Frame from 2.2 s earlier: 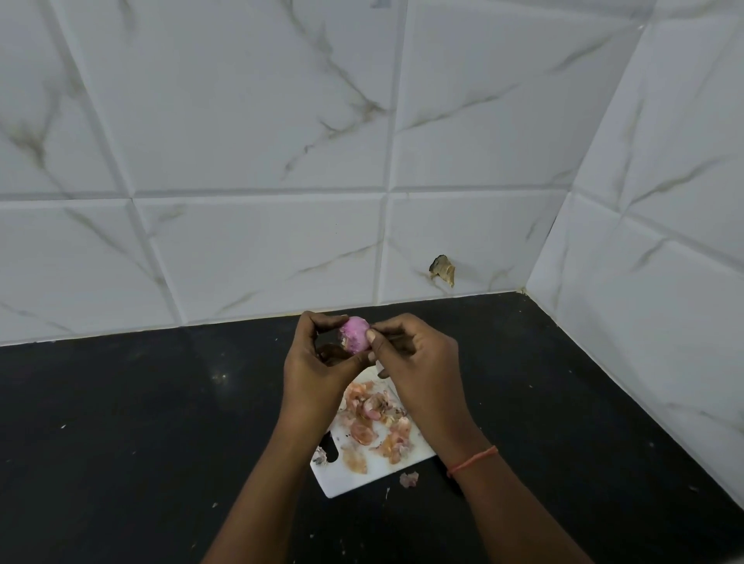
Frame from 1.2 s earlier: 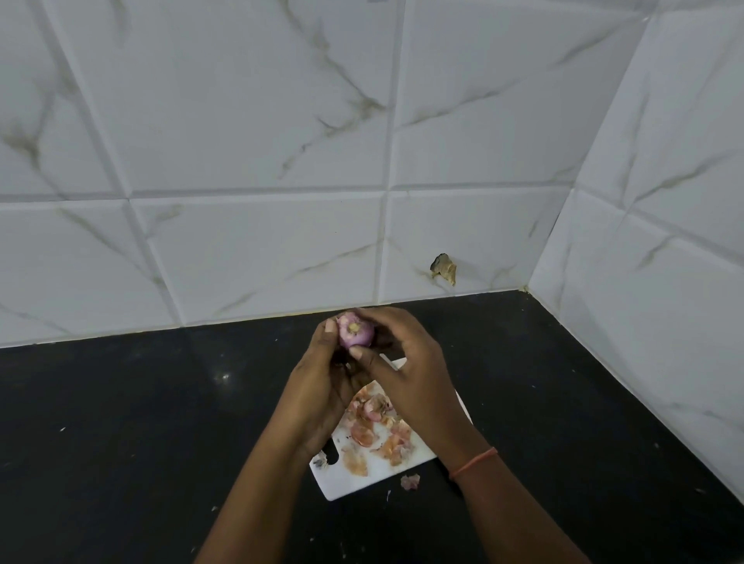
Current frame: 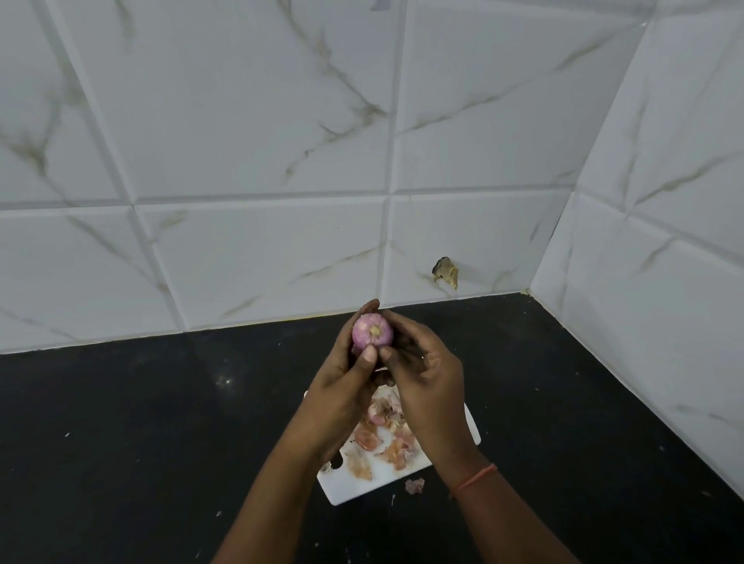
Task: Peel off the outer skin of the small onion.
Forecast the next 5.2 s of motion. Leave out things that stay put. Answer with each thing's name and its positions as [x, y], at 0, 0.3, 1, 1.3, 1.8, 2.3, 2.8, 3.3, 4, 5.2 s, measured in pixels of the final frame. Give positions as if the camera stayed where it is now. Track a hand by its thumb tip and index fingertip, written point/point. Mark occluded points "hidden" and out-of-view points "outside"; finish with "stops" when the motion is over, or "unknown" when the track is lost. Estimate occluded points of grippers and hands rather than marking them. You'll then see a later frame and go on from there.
small red onion: [372, 333] [363, 335] [381, 340] [397, 340] [396, 347] [415, 342] [416, 346] [416, 361] [421, 356] [413, 363]
left hand: [371, 340]/[377, 308] [358, 334]/[383, 324] [363, 340]/[388, 337] [377, 334]/[385, 324] [377, 339]/[402, 339] [393, 330]/[411, 332] [426, 343]/[435, 326] [403, 338]/[424, 344] [417, 353]/[424, 342] [413, 347]/[426, 347]
right hand: [380, 348]/[385, 313] [374, 350]/[375, 320] [397, 342]/[393, 319] [388, 358]/[397, 322] [387, 363]/[395, 331] [427, 336]/[403, 332] [423, 330]/[401, 334] [421, 334]/[389, 347] [419, 334]/[401, 357] [404, 358]/[405, 378]

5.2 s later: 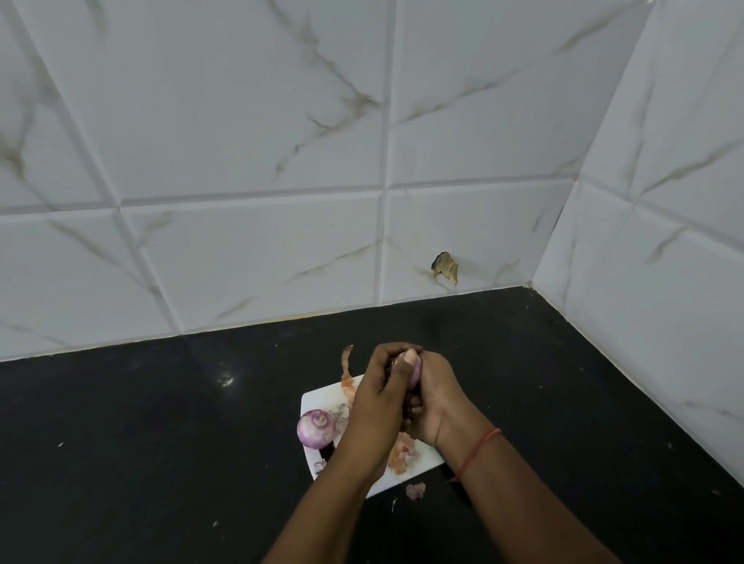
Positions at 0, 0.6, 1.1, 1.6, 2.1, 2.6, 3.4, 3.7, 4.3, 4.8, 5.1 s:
small red onion: [410, 369] [404, 371] [414, 374] [394, 386] [393, 365] [393, 379] [413, 364] [416, 360] [418, 373] [424, 366] [407, 377]
left hand: [410, 352]/[423, 352] [414, 366]/[424, 347] [411, 360]/[429, 356] [370, 319]/[401, 345] [398, 353]/[415, 350] [392, 333]/[410, 347] [424, 372]/[413, 324] [425, 354]/[427, 336] [411, 334]/[430, 353] [423, 363]/[433, 328] [408, 332]/[418, 332]
right hand: [401, 362]/[402, 386] [401, 360]/[391, 381] [405, 366]/[391, 390] [395, 338]/[371, 367] [416, 320]/[372, 357] [412, 337]/[372, 362] [425, 326]/[395, 334] [427, 325]/[395, 352] [422, 320]/[388, 351] [405, 324]/[391, 358] [389, 331]/[370, 357]

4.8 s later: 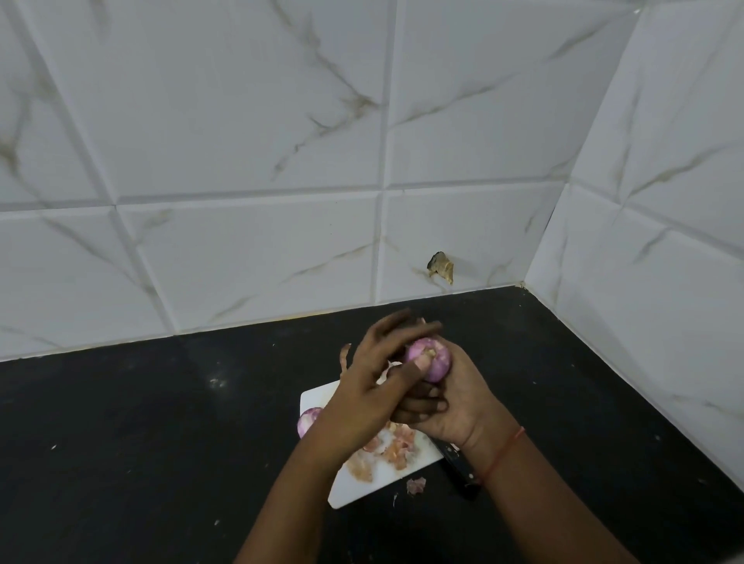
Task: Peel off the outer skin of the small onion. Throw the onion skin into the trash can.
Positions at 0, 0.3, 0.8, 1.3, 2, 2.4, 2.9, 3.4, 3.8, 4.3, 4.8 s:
small red onion: [429, 359] [411, 371] [410, 335] [382, 331] [397, 339] [409, 341] [428, 334] [435, 340] [398, 357] [309, 425] [293, 416]
left hand: [429, 356]/[438, 323] [413, 327]/[422, 327] [377, 333]/[383, 296] [398, 322]/[398, 314] [377, 331]/[396, 311] [397, 346]/[402, 306] [410, 339]/[409, 318] [398, 333]/[402, 341] [381, 346]/[393, 342] [326, 437]/[318, 415] [339, 433]/[311, 395]
right hand: [409, 320]/[396, 352] [393, 327]/[374, 353] [417, 300]/[393, 333] [396, 329]/[390, 315] [413, 335]/[400, 326] [424, 340]/[411, 327] [439, 340]/[431, 326] [449, 337]/[439, 328] [396, 366]/[401, 345] [423, 408]/[418, 409] [383, 416]/[375, 415]

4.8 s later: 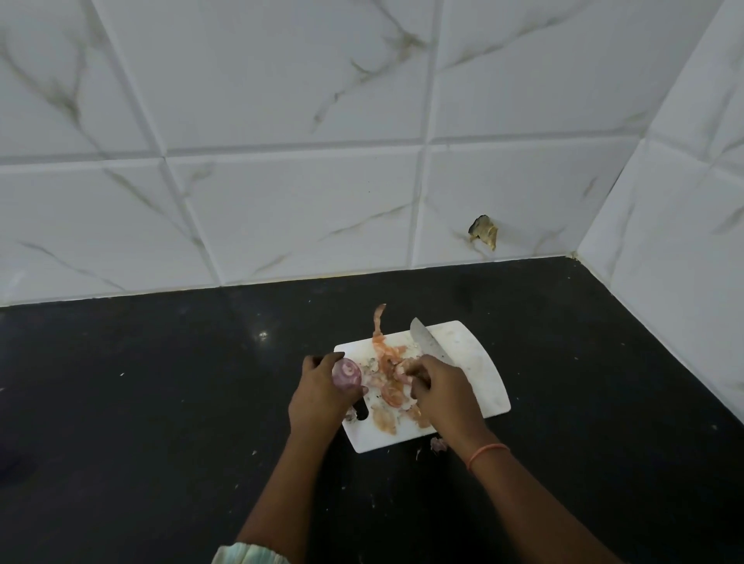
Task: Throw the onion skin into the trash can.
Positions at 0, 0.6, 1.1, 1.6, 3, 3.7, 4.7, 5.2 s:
small red onion: [324, 368] [308, 358] [308, 366] [308, 374] stops
larger peeled red onion: [345, 374] [321, 346] stops
black-handled kitchen knife: [435, 349] [443, 364] [454, 356] [457, 344] [518, 386] stops
pile of onion skins: [389, 381] [389, 381] [389, 381] [389, 381] [411, 372] [411, 361] outside outside
left hand: [367, 388]/[342, 350] [338, 349]/[312, 336] [328, 376]/[307, 339] [439, 341]/[423, 328] [396, 397]/[394, 341] [392, 371]/[399, 365] outside outside
right hand: [411, 376]/[403, 374] [441, 393]/[453, 368] [454, 368]/[460, 350] [461, 351]/[465, 330] [410, 403]/[420, 350] [422, 369]/[420, 362] outside outside

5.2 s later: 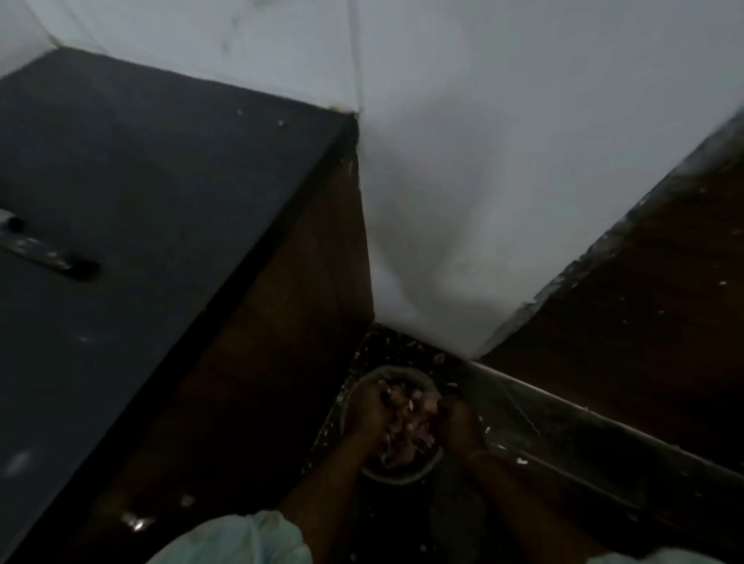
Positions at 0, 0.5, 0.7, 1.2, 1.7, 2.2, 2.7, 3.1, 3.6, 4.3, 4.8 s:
left hand: [393, 398]/[389, 387] [387, 403]/[381, 399] [383, 399]/[373, 390] [379, 309]/[389, 301] outside outside outside outside outside outside outside
right hand: [428, 421]/[429, 415] [422, 405]/[422, 402] [414, 401]/[417, 397] [399, 308]/[396, 285] outside outside outside outside outside outside outside

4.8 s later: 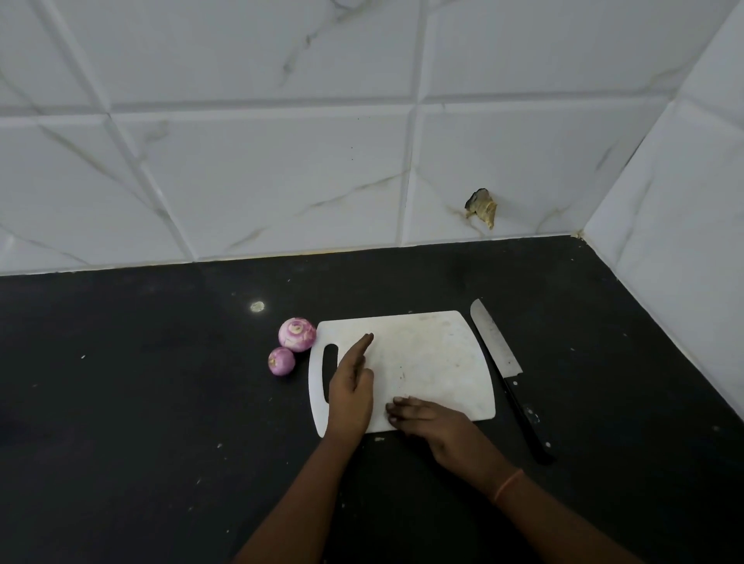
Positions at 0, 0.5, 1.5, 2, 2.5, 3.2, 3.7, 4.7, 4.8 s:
small onion skin scraps: [393, 413] [417, 383] outside outside outside hidden hidden hidden hidden
left hand: [364, 374]/[371, 338] [395, 373]/[414, 348] outside outside outside outside [343, 383]/[372, 366] [371, 422]/[384, 382] [382, 429]/[396, 399]
right hand: [411, 424]/[387, 410] [417, 383]/[409, 366] outside outside outside outside [457, 420]/[449, 408] [400, 408]/[389, 367] [376, 407]/[353, 377]

